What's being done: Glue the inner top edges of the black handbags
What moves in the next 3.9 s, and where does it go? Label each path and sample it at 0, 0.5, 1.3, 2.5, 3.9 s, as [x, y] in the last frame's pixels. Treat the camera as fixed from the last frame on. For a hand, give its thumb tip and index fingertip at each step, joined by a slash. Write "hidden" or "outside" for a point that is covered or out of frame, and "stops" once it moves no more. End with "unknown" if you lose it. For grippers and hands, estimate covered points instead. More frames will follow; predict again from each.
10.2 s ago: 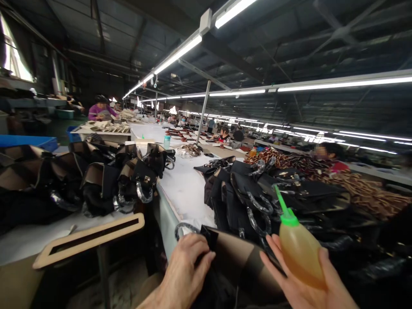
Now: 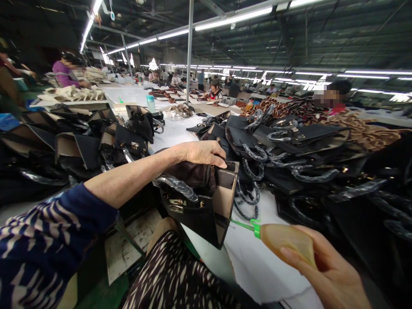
glue bottle with green nozzle: [286, 242] [280, 234] [272, 224] [263, 234] [262, 239]
black handbag with wrapped handles: [198, 199] [197, 189] [194, 205] [194, 214] [191, 219]
left hand: [225, 167]/[214, 167] [229, 170]/[223, 169] [224, 196]/[216, 194] [220, 215]/[217, 206] [216, 225]/[217, 211]

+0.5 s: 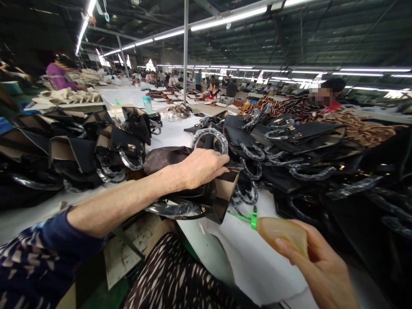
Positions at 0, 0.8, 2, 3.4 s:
glue bottle with green nozzle: [278, 234] [270, 224] [262, 234] [260, 240]
black handbag with wrapped handles: [193, 191] [191, 207] [190, 217] [187, 222]
left hand: [226, 171]/[220, 169] [220, 198]/[212, 196] [216, 217]/[214, 208] [212, 228]/[214, 213]

